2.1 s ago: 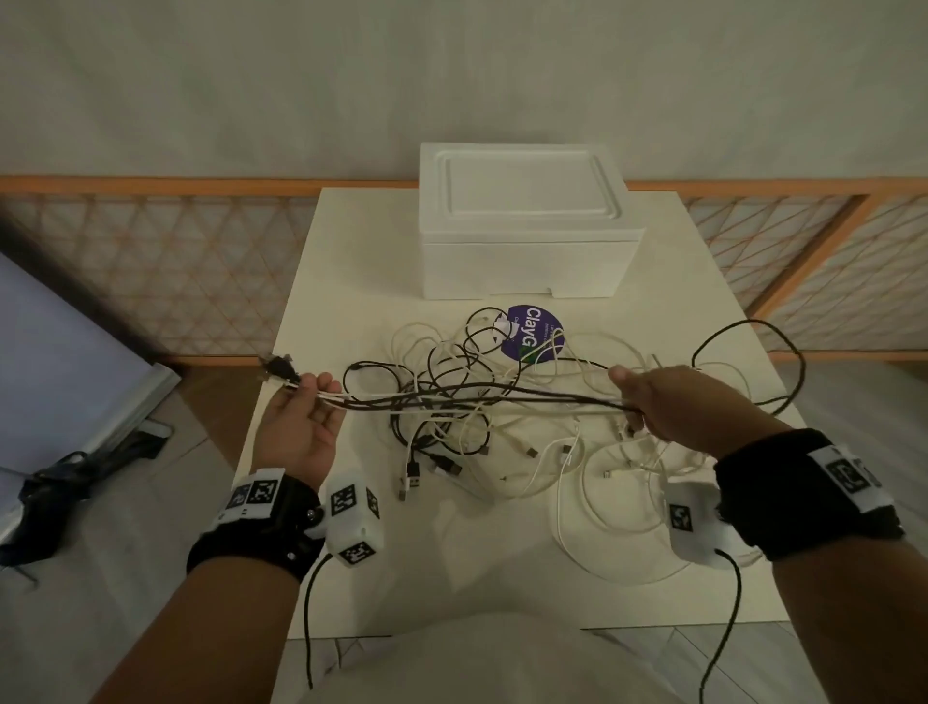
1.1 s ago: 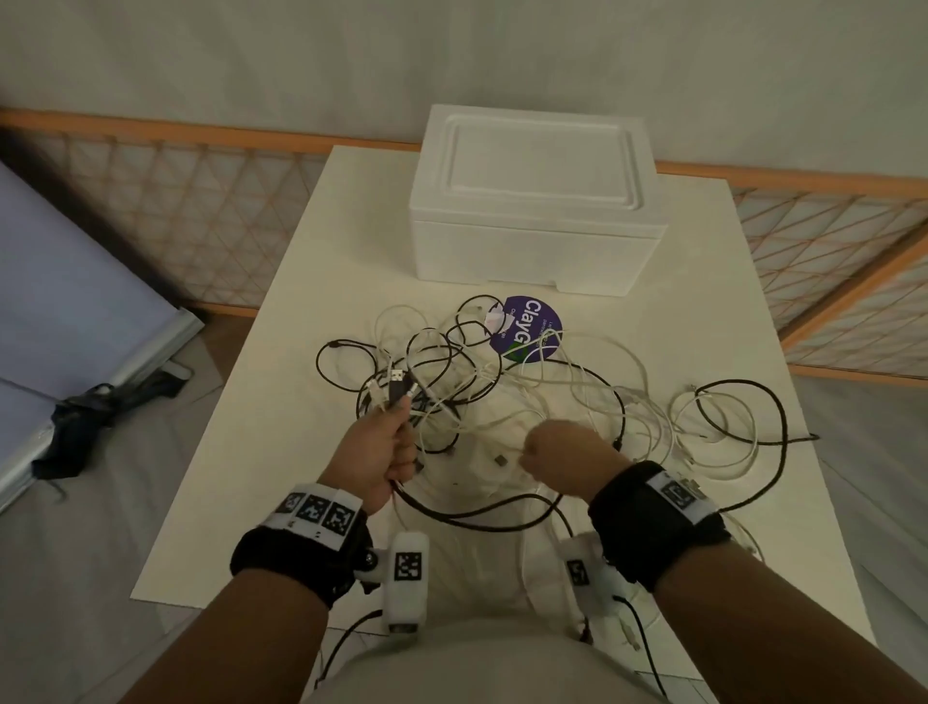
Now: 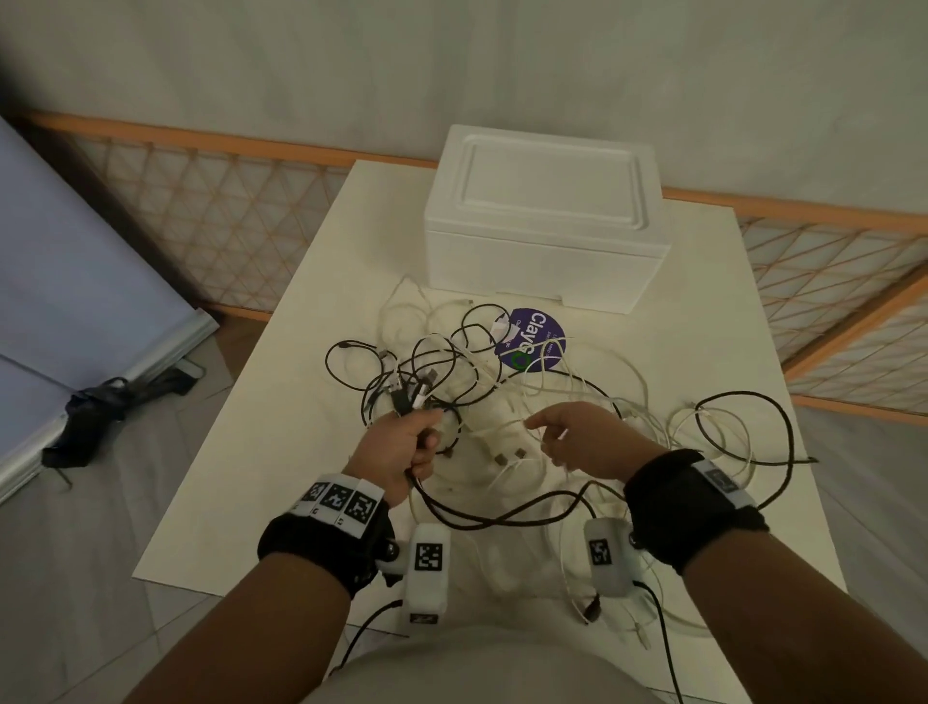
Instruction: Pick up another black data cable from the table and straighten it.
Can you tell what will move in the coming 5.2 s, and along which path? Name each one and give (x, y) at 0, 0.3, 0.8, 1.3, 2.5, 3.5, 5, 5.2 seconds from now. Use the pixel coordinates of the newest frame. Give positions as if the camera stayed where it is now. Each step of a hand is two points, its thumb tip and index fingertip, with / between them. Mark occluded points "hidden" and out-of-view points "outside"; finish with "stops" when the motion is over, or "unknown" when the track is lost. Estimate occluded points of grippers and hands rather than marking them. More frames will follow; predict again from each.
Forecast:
bundle of black and white data cables: (464, 520) (468, 536) (463, 515) (478, 502) (416, 458) (484, 444) (515, 431) (510, 430)
white data cable: (500, 427) (499, 433) (498, 411) (506, 373) (489, 358) (499, 313) (529, 314) (525, 333)
left hand: (438, 412)/(428, 424) (447, 429)/(437, 438) (438, 392)/(438, 416) (475, 377)/(481, 376) (370, 340)/(356, 358) (510, 332)/(499, 333) (528, 331)/(521, 349) (519, 318)/(523, 340)
right hand: (554, 444)/(530, 427) (523, 457)/(502, 459) (528, 426)/(522, 407) (510, 382)/(502, 375) (515, 351)/(516, 355) (503, 347)/(497, 343) (524, 332)/(535, 322) (524, 355)/(534, 346)

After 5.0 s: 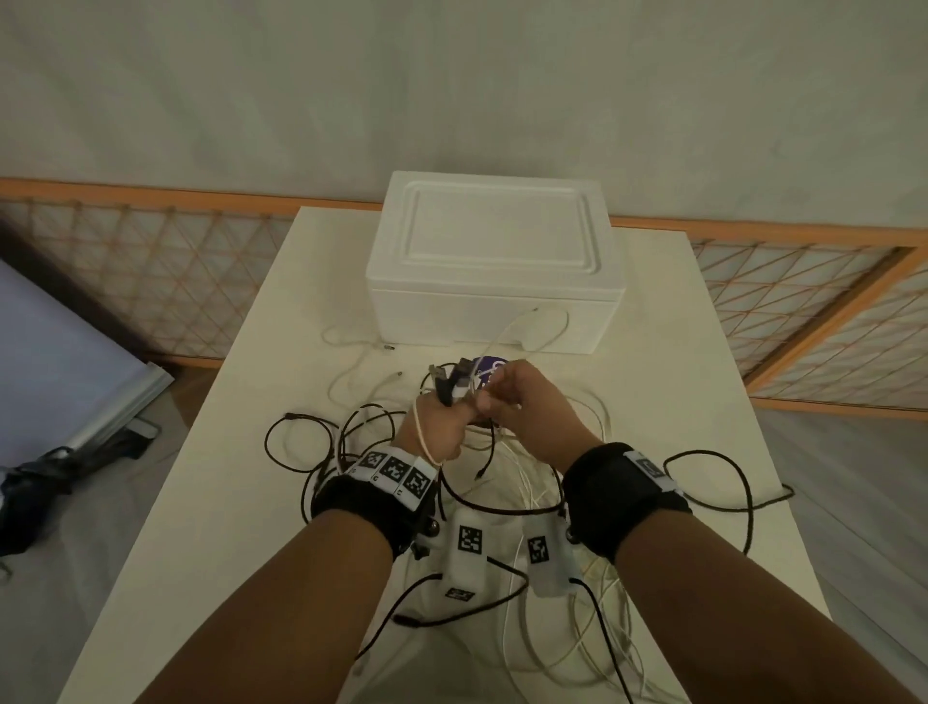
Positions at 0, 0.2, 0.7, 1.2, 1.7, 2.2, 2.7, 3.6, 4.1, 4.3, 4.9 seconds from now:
bundle of black and white data cables: (478, 508) (472, 509) (446, 489) (459, 514) (500, 518) (487, 515) (503, 531) (499, 527) (484, 540) (477, 542) (465, 517)
white data cable: (478, 389) (476, 408) (482, 408) (480, 412) (502, 432) (491, 428) (507, 426) (527, 381) (518, 367) (508, 393) (488, 399)
left hand: (484, 394)/(478, 415) (473, 383)/(480, 405) (401, 354)/(416, 375) (452, 396)/(455, 407) (498, 402)/(494, 421) (477, 413)/(484, 417) (523, 429)/(518, 427) (503, 442)/(483, 432) (504, 421)/(486, 409) (494, 402)/(482, 397) (490, 388)/(485, 410)
right hand: (479, 400)/(490, 387) (483, 421)/(492, 410) (532, 431)/(534, 415) (518, 417)/(515, 421) (513, 443)/(503, 424) (510, 433)/(509, 436) (519, 449)/(512, 439) (543, 372)/(551, 369) (524, 376)/(529, 370) (498, 406)/(508, 385) (502, 387)/(495, 394)

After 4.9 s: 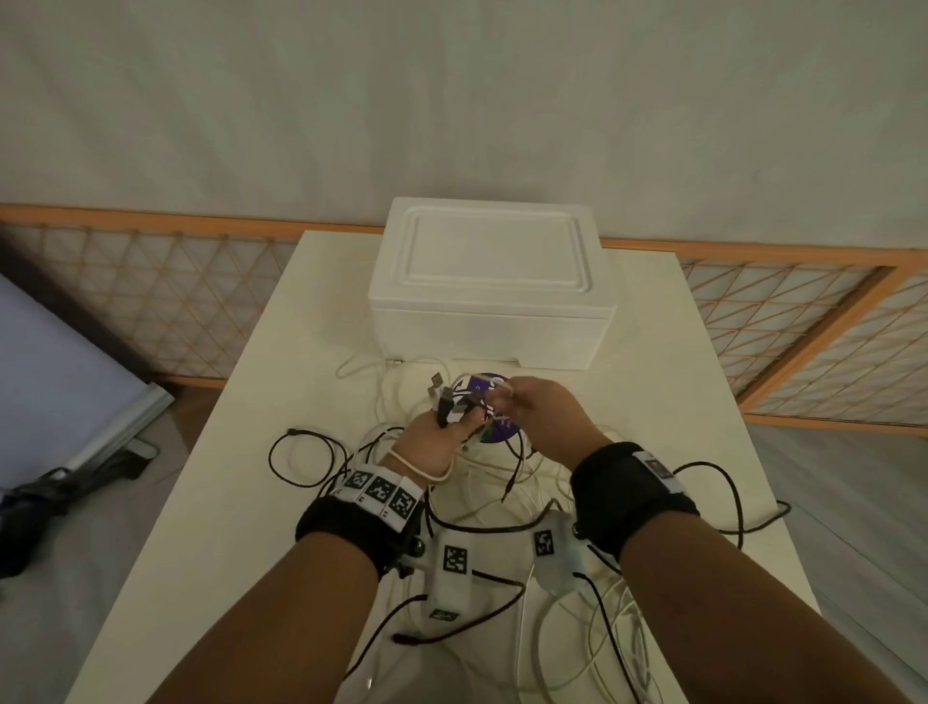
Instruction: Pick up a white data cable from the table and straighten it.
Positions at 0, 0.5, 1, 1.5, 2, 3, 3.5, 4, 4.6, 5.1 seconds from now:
bundle of black and white data cables: (464, 528) (431, 575) (396, 585) (384, 569) (380, 549) (412, 523) (406, 522) (410, 601) (371, 531) (387, 534)
white data cable: (486, 412) (385, 430) (423, 453) (406, 439) (391, 452) (393, 432) (420, 480) (441, 454) (415, 449) (425, 452)
left hand: (487, 401)/(483, 424) (418, 460)/(406, 455) (357, 425)/(337, 471) (378, 434)/(380, 414) (371, 419)/(365, 409) (380, 410)/(395, 410) (335, 387)/(350, 389) (387, 445)/(400, 473) (257, 416)/(257, 447) (321, 407)/(321, 440)
right hand: (499, 400)/(493, 407) (393, 499)/(343, 461) (450, 447)/(420, 433) (408, 426)/(405, 404) (406, 465)/(400, 462) (394, 436)/(386, 419) (467, 495)/(462, 499) (465, 432)/(451, 438) (524, 423)/(539, 442) (481, 431)/(476, 413)

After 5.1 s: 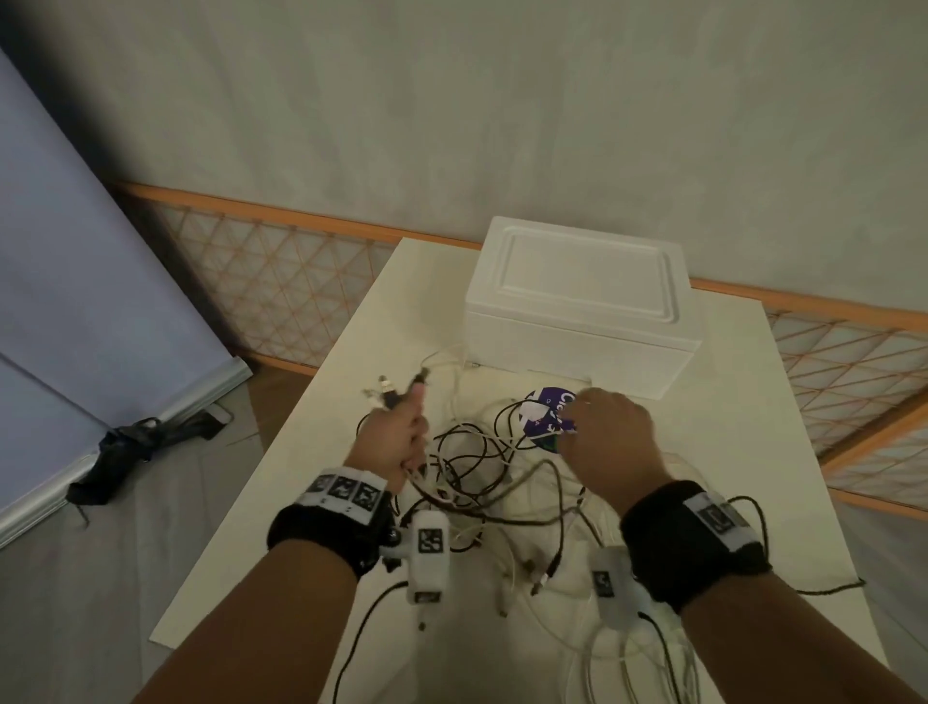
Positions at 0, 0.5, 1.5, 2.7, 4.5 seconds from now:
bundle of black and white data cables: (464, 511) (466, 499) (444, 509) (460, 548) (456, 438)
white data cable: (508, 443) (485, 476) (467, 459) (523, 446) (527, 457)
left hand: (420, 387)/(418, 416) (423, 372)/(425, 399) (368, 396)/(373, 409) (422, 394)/(421, 394) (335, 383)/(341, 386)
right hand: (563, 433)/(557, 417) (505, 491)/(501, 501) (512, 456)/(514, 463) (604, 442)/(615, 451) (598, 556)/(629, 466)

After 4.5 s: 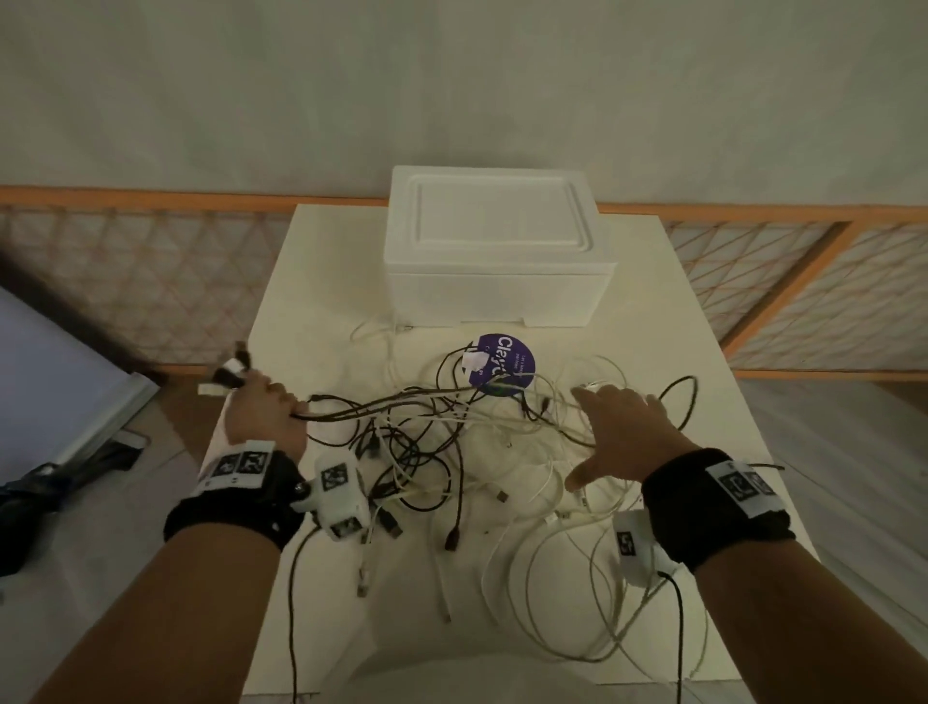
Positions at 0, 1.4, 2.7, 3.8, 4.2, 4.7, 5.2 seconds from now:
bundle of black and white data cables: (406, 406) (454, 403) (477, 517) (473, 492) (470, 481) (435, 457) (455, 486)
white data cable: (478, 408) (482, 398) (473, 452) (476, 408) (452, 429) (435, 429) (442, 408)
left hand: (260, 380)/(268, 382) (249, 375)/(257, 402) (471, 429)/(471, 439) (464, 401)/(481, 426) (442, 371)/(452, 420) (383, 351)/(386, 387) (467, 407)/(453, 410)
right hand: (561, 482)/(572, 393) (573, 368)/(605, 406) (493, 452)/(469, 418) (465, 371)/(459, 373) (454, 425)/(447, 412) (460, 424)/(457, 427) (455, 393)/(439, 393)

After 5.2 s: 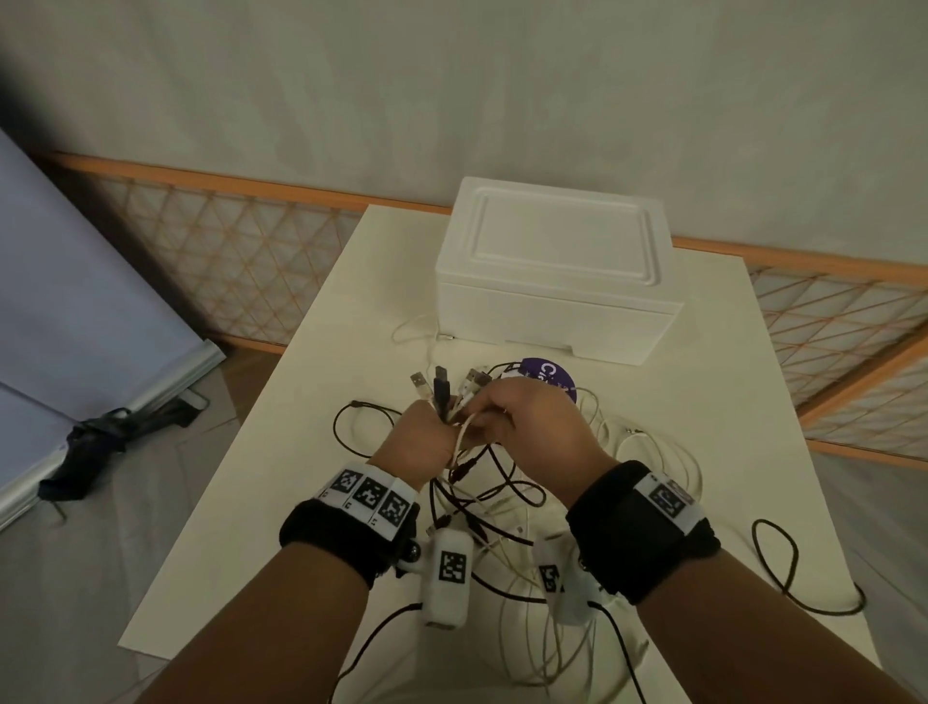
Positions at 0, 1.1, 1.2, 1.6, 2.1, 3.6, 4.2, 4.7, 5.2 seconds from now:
bundle of black and white data cables: (464, 512) (469, 483) (468, 481) (453, 517) (454, 509) (461, 487) (434, 573) (464, 518) (457, 498)
white data cable: (464, 428) (472, 396) (470, 394) (475, 384) (458, 387) (457, 425) (544, 266) (570, 279) (541, 412)
left hand: (490, 432)/(476, 432) (487, 387)/(485, 394) (486, 391)/(484, 391) (484, 430)/(467, 436) (486, 425)/(482, 423) (464, 380)/(468, 388) (448, 491)/(435, 486) (489, 418)/(480, 402) (439, 384)/(452, 391)
right hand: (478, 415)/(462, 412) (469, 424)/(483, 433) (478, 411)/(486, 419) (497, 371)/(496, 376) (499, 361)/(504, 374) (488, 417)/(462, 415) (558, 305)/(550, 318) (518, 315)/(513, 326) (467, 423)/(446, 412)

